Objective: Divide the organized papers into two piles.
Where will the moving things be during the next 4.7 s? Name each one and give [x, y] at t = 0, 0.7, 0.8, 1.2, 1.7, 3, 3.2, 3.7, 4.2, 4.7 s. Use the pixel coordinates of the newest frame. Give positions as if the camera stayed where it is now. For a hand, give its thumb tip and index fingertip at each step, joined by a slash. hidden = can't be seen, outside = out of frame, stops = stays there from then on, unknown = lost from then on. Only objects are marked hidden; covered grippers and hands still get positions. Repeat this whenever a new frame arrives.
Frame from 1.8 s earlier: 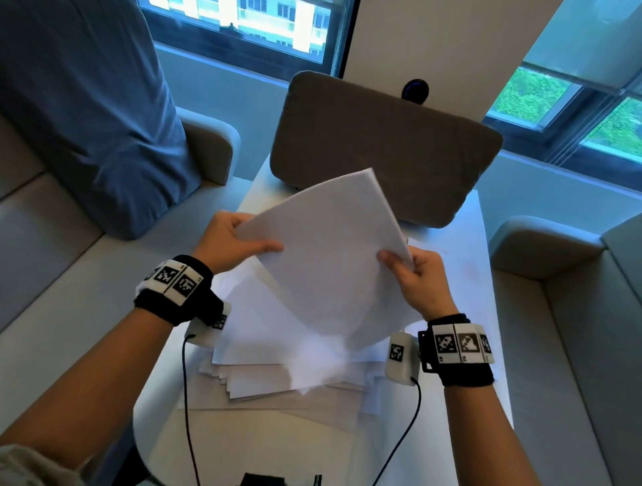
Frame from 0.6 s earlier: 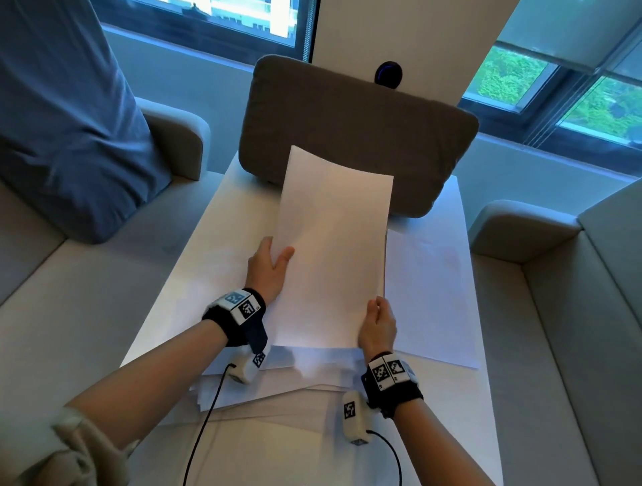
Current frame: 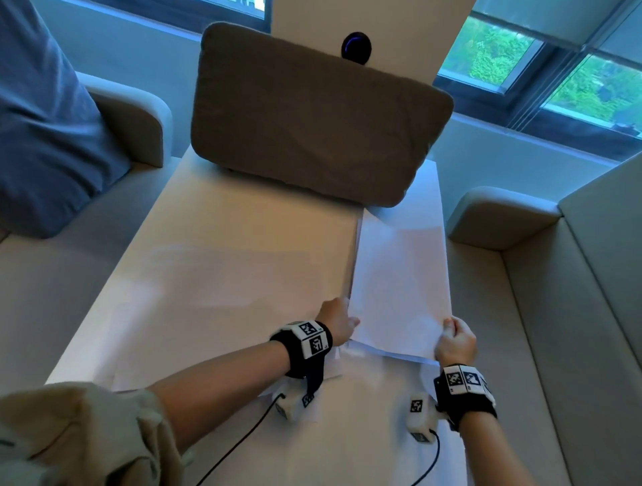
bundle of white paper sheets: [399, 287] [400, 290] [401, 290] [402, 293] [399, 300] stops
bundle of white paper sheets: hidden hidden hidden hidden hidden [224, 319] [222, 317] [227, 281] [252, 266] [233, 288]
left hand: [357, 316]/[346, 313] [360, 335]/[348, 323] [360, 334]/[349, 316] [357, 327]/[348, 317] [349, 327]/[354, 312] [265, 395]/[279, 338] [257, 368]/[278, 337] [209, 279]/[210, 223] [199, 248]/[184, 221] [206, 237]/[160, 175]
right hand: [449, 320]/[443, 319] [444, 326]/[443, 329] [445, 326]/[445, 327] [445, 337]/[447, 336] [436, 335]/[441, 326] [313, 351]/[313, 346] [309, 340]/[317, 331] [315, 327]/[325, 316] [300, 266]/[315, 244] [280, 262]/[299, 241]

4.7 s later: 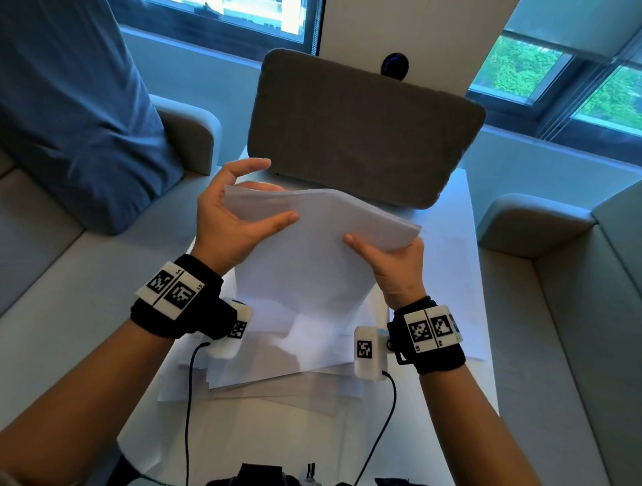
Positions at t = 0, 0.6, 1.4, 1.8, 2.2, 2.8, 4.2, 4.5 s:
bundle of white paper sheets: [313, 256] [305, 255] [303, 253] [316, 235] [348, 220] [450, 278] stops
left hand: [297, 212]/[268, 164] [272, 194]/[269, 166] [278, 232]/[265, 221] [286, 226]/[274, 217] [311, 210]/[299, 200] [407, 317]/[397, 306] [391, 314]/[388, 312] [393, 320]/[386, 315]
right hand: [347, 238]/[365, 220] [362, 224]/[386, 190] [340, 250]/[350, 242] [338, 280]/[332, 283] [393, 278]/[385, 287] [486, 325]/[475, 332] [484, 344]/[477, 350] [480, 343]/[473, 350]

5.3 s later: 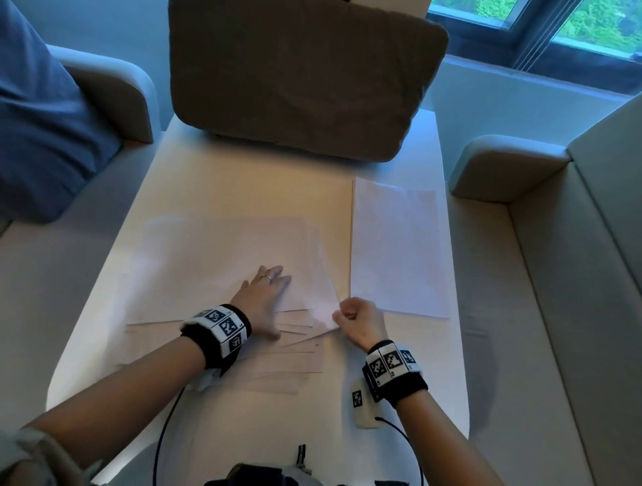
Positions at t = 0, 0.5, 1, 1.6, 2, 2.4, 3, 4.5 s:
bundle of white paper sheets: [229, 269] [222, 274] [219, 271] [209, 269] [210, 268] [217, 268] [274, 267] [217, 246]
left hand: [282, 336]/[288, 275] [270, 301]/[302, 272] [277, 316]/[294, 280] [227, 286]/[266, 271] [273, 328]/[274, 280] [235, 292]/[278, 271] [179, 275]/[184, 260] [137, 222]/[134, 194]
right hand: [336, 311]/[341, 304] [332, 310]/[338, 309] [313, 266]/[305, 272] [324, 295]/[332, 286] [297, 264]/[295, 267] [304, 283]/[340, 227] [325, 269]/[331, 261] [306, 219]/[319, 189]

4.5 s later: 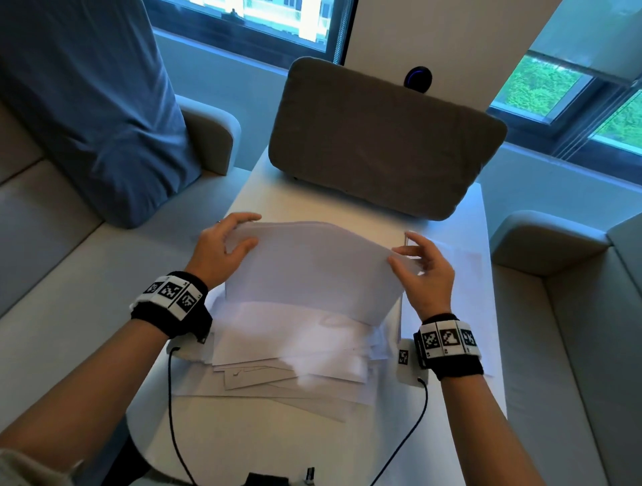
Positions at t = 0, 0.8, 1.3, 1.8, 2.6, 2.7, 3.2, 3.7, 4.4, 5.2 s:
bundle of white paper sheets: [313, 269] [341, 243] [365, 189] [356, 232] [380, 225] [383, 232] [478, 278] [479, 285] [475, 286] [476, 298]
left hand: [255, 239]/[263, 218] [287, 226]/[275, 211] [334, 174]/[311, 149] [339, 187]/[324, 172] [326, 214]/[322, 220] [333, 211]/[326, 210] [413, 303]/[400, 290] [417, 328]/[406, 323] [408, 315]/[398, 311] [366, 323]/[374, 314]
right hand: [388, 258]/[402, 236] [374, 245]/[382, 257] [399, 199]/[411, 193] [387, 206]/[403, 199] [378, 281]/[371, 282] [397, 282]/[388, 284] [490, 320]/[485, 325] [488, 328]/[484, 335] [491, 348]/[486, 350] [446, 340]/[444, 335]

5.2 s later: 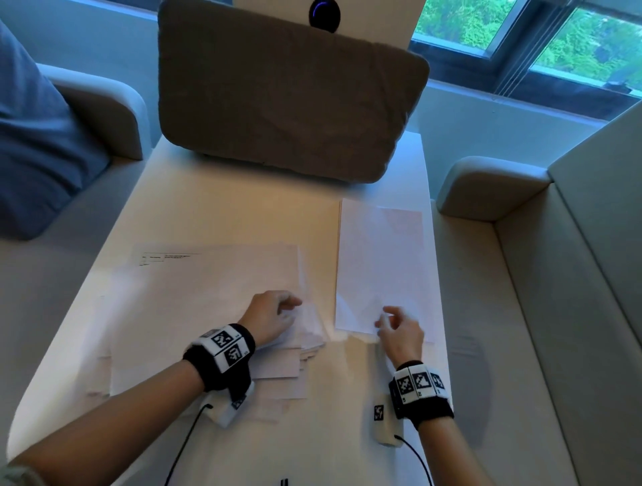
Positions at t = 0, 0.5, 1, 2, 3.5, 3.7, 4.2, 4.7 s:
bundle of white paper sheets: [209, 306] [212, 310] [205, 310] [204, 302] [217, 271] [224, 282] [268, 254] [242, 227]
left hand: [292, 313]/[301, 301] [255, 341]/[264, 321] [263, 345]/[275, 319] [239, 323]/[261, 292] [179, 203]/[156, 187] [222, 225]/[215, 206] [187, 275]/[160, 278] [156, 247]/[136, 228]
right hand: [383, 314]/[381, 308] [310, 330]/[315, 325] [307, 326]/[306, 318] [309, 312]/[308, 309] [261, 220]/[304, 164] [247, 241]/[252, 199] [329, 223]/[331, 212] [321, 240]/[332, 232]

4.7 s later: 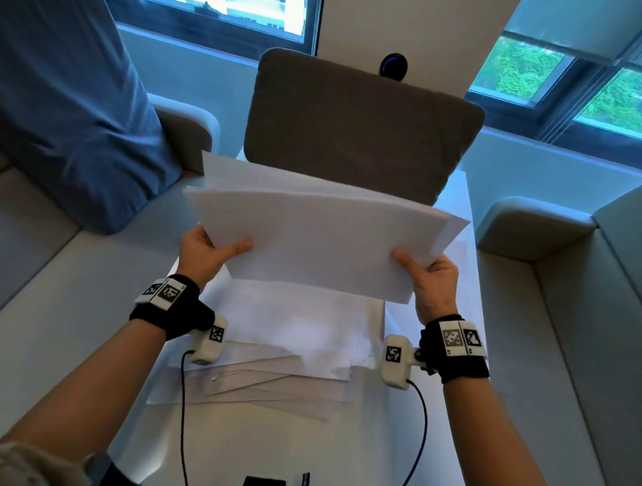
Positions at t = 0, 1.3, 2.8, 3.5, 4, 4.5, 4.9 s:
bundle of white paper sheets: [323, 235] [300, 276] [298, 259] [292, 257] [350, 268] [432, 286] [433, 286]
left hand: [247, 246]/[235, 228] [252, 243]/[239, 239] [272, 238]/[260, 219] [266, 257]/[254, 245] [307, 273]/[299, 258] [385, 321]/[375, 318] [392, 320]/[384, 319]
right hand: [395, 252]/[404, 246] [362, 271]/[373, 264] [340, 240]/[348, 229] [327, 265]/[332, 259] [399, 283]/[393, 292] [479, 301]/[476, 302] [476, 302]/[472, 298]

